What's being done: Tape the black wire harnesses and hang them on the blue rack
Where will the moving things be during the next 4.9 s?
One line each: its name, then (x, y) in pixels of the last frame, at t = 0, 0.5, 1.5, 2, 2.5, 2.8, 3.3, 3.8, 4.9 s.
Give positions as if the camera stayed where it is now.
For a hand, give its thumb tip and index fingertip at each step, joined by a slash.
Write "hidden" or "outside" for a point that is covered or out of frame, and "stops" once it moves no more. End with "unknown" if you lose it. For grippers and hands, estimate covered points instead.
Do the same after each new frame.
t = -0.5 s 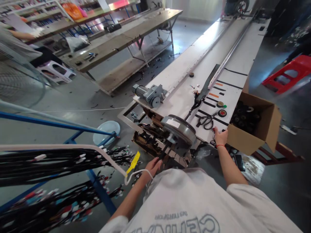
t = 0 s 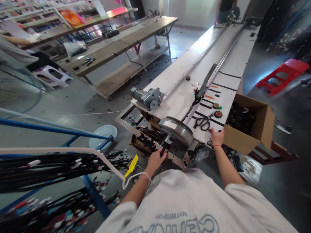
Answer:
black wire harness: (164, 149) (153, 162) (165, 148) (168, 141) (171, 141) (159, 133) (158, 131) (159, 142) (168, 144)
black scissors: (202, 122) (202, 122) (202, 122) (202, 122) (202, 122) (198, 124) (167, 163) (190, 163) (198, 129)
left hand: (165, 155)/(164, 156) (149, 169)/(148, 171) (163, 149)/(166, 154) (168, 141)/(167, 144) (173, 142)/(169, 141) (162, 133)/(158, 134) (163, 133)/(159, 130) (164, 138)/(164, 146) (172, 143)/(169, 147)
right hand: (212, 128)/(220, 130) (211, 128)/(221, 130) (208, 123)/(217, 118) (169, 118)/(170, 116) unknown

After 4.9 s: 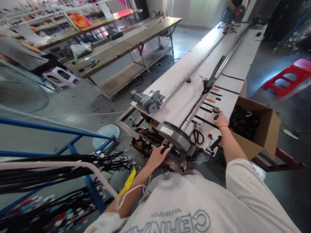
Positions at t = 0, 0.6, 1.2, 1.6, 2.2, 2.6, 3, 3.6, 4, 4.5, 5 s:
black wire harness: (164, 150) (162, 157) (167, 152) (162, 148) (164, 148) (162, 155) (162, 159) (160, 160) (161, 158) (162, 156) (158, 159)
left hand: (169, 148)/(166, 152) (163, 159)/(161, 167) (165, 151)/(164, 158) (161, 149)/(160, 154) (163, 153)/(164, 153) (164, 156)/(165, 155) (161, 170)/(159, 174) (159, 172)/(157, 176) (163, 159)/(163, 161) (160, 163)/(160, 162) (158, 169)/(158, 169)
right hand: (215, 121)/(221, 112) (215, 121)/(222, 112) (174, 161)/(169, 154) (167, 147)/(167, 144) (167, 149)/(164, 148) (158, 149)/(156, 145) unknown

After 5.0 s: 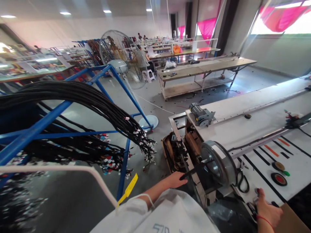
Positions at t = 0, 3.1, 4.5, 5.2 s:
black wire harness: (190, 172) (208, 170) (196, 170) (186, 172)
left hand: (187, 181)/(185, 182) (208, 194)/(208, 192) (197, 174)/(194, 176) (184, 176)/(180, 179)
right hand: (257, 187)/(276, 208) (255, 186)/(269, 199) (260, 190)/(274, 204) (259, 190)/(273, 204)

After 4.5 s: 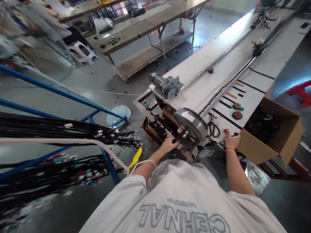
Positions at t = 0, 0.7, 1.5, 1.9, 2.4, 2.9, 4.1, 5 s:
black wire harness: (176, 139) (168, 144) (171, 144) (170, 145) (172, 143) (175, 142) (174, 144) (175, 137)
left hand: (178, 141)/(176, 144) (167, 149)/(165, 153) (171, 138)/(173, 146) (174, 141)/(175, 145) (174, 137)/(177, 142) (176, 141)/(178, 142) (177, 151)/(173, 153) (177, 141)/(177, 140)

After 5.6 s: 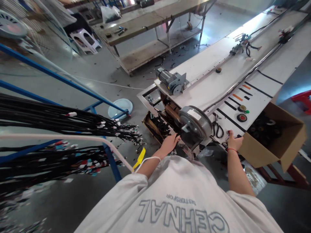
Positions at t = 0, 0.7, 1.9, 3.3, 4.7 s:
black wire harness: (178, 135) (183, 137) (189, 129) (181, 133) (166, 142)
left hand: (180, 138)/(179, 139) (184, 131)/(185, 138) (189, 133)/(184, 128) (181, 133)/(171, 137) (163, 139)/(154, 152)
right hand: (230, 131)/(238, 136) (230, 131)/(238, 136) (212, 125)/(211, 127) (194, 133)/(190, 141) unknown

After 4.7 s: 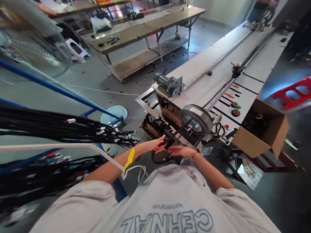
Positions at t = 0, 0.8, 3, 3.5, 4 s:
black wire harness: (171, 139) (180, 140) hidden hidden hidden
left hand: (168, 137)/(161, 150) (171, 149)/(172, 156) unknown

